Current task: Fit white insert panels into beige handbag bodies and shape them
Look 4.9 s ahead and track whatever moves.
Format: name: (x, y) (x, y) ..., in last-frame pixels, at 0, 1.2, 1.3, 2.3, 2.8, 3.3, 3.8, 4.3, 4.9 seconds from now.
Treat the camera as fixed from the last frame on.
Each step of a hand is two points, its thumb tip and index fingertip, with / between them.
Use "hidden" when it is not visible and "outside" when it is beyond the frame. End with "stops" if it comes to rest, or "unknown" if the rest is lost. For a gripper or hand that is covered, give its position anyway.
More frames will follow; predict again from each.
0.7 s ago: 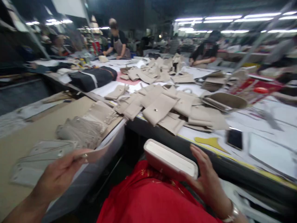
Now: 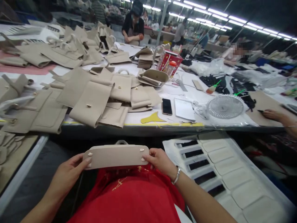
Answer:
left hand: (92, 158)/(91, 153) (141, 166)/(143, 146) (141, 165)/(143, 145) (141, 163)/(144, 148) (84, 148)/(83, 154) (87, 151)/(83, 158) (84, 151)/(83, 158) (87, 153)/(82, 159) (87, 154)/(81, 160)
right hand: (143, 155)/(147, 160) (145, 153)/(148, 158) (145, 153)/(148, 158) (144, 152)/(148, 158) (141, 150)/(147, 158) (140, 150)/(146, 158) (139, 150)/(145, 158) (138, 151)/(146, 159) (86, 165)/(90, 144)

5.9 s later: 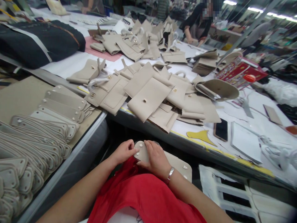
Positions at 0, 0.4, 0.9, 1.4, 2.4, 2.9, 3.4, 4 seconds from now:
beige studded base panel: (168, 162) (159, 160) (160, 160) (160, 162) (162, 163) (166, 162) (163, 159) (165, 161)
left hand: (139, 150)/(133, 150) (147, 160)/(147, 139) (153, 170)/(158, 150) (151, 169)/(159, 150) (151, 169)/(161, 159) (157, 171)/(165, 164) (160, 169)/(163, 149) (159, 171)/(164, 154)
right hand: (139, 164)/(144, 142) (165, 182)/(169, 152) (165, 177)/(168, 154) (164, 178)/(167, 154) (164, 178)/(166, 155) (165, 176)/(168, 154) (166, 169)/(168, 152) (165, 172)/(167, 152)

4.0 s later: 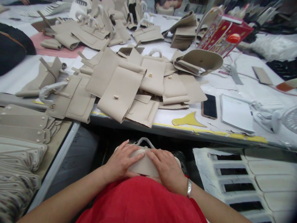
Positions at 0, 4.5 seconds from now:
beige studded base panel: (145, 164) outside
right hand: (146, 177)/(146, 152) (65, 188)/(77, 155)

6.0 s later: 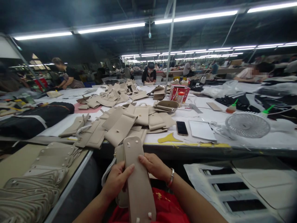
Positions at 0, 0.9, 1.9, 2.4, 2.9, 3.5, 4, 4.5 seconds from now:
beige studded base panel: (138, 183) (208, 202) hidden hidden hidden hidden hidden hidden
beige handbag body with handle: (122, 180) (192, 190) hidden hidden hidden hidden hidden hidden
beige handbag body with clasp: (121, 129) (121, 129) (121, 129) (121, 129) (123, 126) (124, 128) (136, 155) (151, 166)
right hand: (139, 156)/(140, 165) (232, 175)/(232, 188) unknown

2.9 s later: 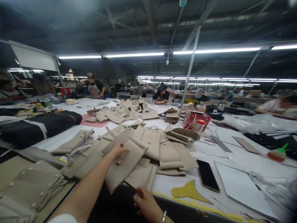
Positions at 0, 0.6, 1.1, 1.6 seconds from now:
beige handbag body with clasp: (124, 162) (123, 201) outside outside
left hand: (127, 149)/(123, 146) (114, 167)/(121, 165) outside unknown
right hand: (133, 196)/(134, 191) (151, 184)/(141, 181) outside outside

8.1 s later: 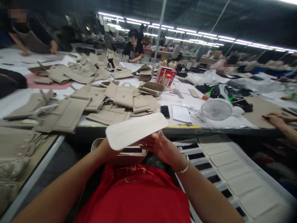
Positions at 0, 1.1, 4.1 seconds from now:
white insert panel: (137, 131) (116, 142) (122, 149)
left hand: (131, 143)/(133, 134) (88, 140)/(89, 134) (97, 148)/(94, 155)
right hand: (155, 135)/(145, 135) (131, 154)/(125, 136) (146, 139)/(146, 147)

